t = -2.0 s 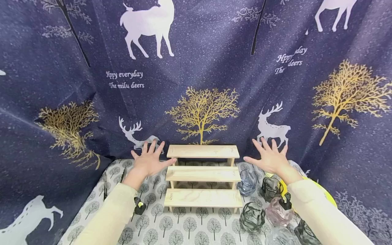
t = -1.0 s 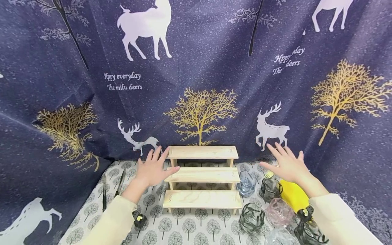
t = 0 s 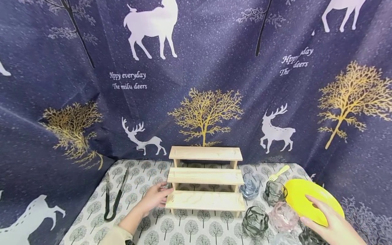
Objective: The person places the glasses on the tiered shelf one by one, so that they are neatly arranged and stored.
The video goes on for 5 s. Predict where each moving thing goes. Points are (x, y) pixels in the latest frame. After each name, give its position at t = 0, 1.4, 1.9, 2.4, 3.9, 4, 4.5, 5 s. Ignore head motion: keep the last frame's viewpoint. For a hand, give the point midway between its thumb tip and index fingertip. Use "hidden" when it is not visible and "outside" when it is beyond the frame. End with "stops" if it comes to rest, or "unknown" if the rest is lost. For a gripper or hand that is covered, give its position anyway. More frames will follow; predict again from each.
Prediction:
smoky gray glass: (312, 237) hidden hidden (319, 218) (238, 153) (231, 152) (209, 145) (196, 145)
left hand: (169, 186) (170, 194) (170, 194) (170, 194) stops

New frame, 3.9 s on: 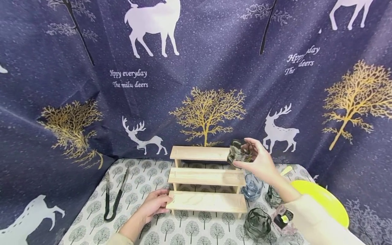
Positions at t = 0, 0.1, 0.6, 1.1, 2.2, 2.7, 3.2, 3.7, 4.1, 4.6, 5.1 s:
smoky gray glass: (241, 154) (234, 152) (211, 146) (198, 145) (194, 146) stops
right hand: (239, 150) (233, 149) (210, 143) (196, 141) (211, 149) (245, 167) (276, 193) (283, 211) (285, 215) (286, 218) (285, 219)

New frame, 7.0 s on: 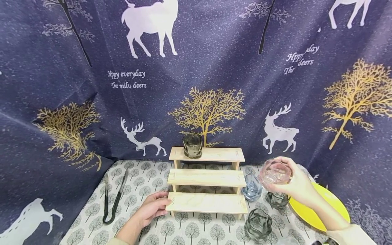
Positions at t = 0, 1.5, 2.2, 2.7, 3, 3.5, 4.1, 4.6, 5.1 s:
pink glass: (275, 175) (231, 148) stops
right hand: (270, 173) (227, 144) (235, 142) (256, 158) (268, 181) (282, 226) (284, 241) (289, 240) (289, 241)

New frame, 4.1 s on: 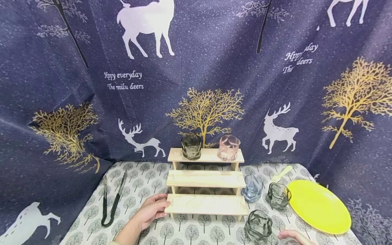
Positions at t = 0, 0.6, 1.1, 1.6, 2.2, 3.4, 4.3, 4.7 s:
clear glass: (288, 242) (288, 242) (289, 242) (290, 235) (292, 226) (233, 179) (194, 172) (192, 172)

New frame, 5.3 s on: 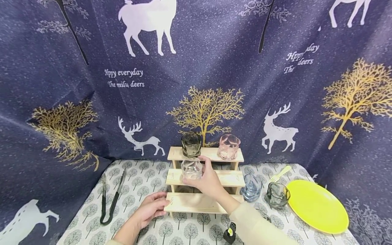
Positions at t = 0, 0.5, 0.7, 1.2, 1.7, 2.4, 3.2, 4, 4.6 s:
smoky gray glass: (264, 218) (264, 218) (264, 218) (264, 218) (264, 218) (261, 225) (261, 216) (251, 191) (236, 176)
right hand: (190, 169) (204, 175) (215, 178) (242, 196) (251, 219) (254, 224) (255, 216) (245, 190) (231, 176)

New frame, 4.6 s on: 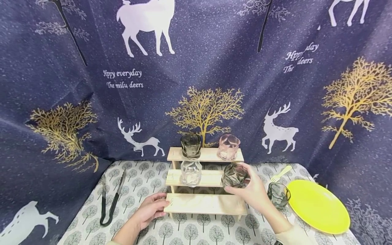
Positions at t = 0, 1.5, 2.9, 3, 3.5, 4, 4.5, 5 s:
blue glass: hidden hidden (252, 184) (252, 183) (252, 186) (253, 188) (256, 189) (260, 190)
right hand: (231, 176) (227, 172) (251, 181) (251, 182) (252, 186) (252, 188) (254, 188) (257, 189)

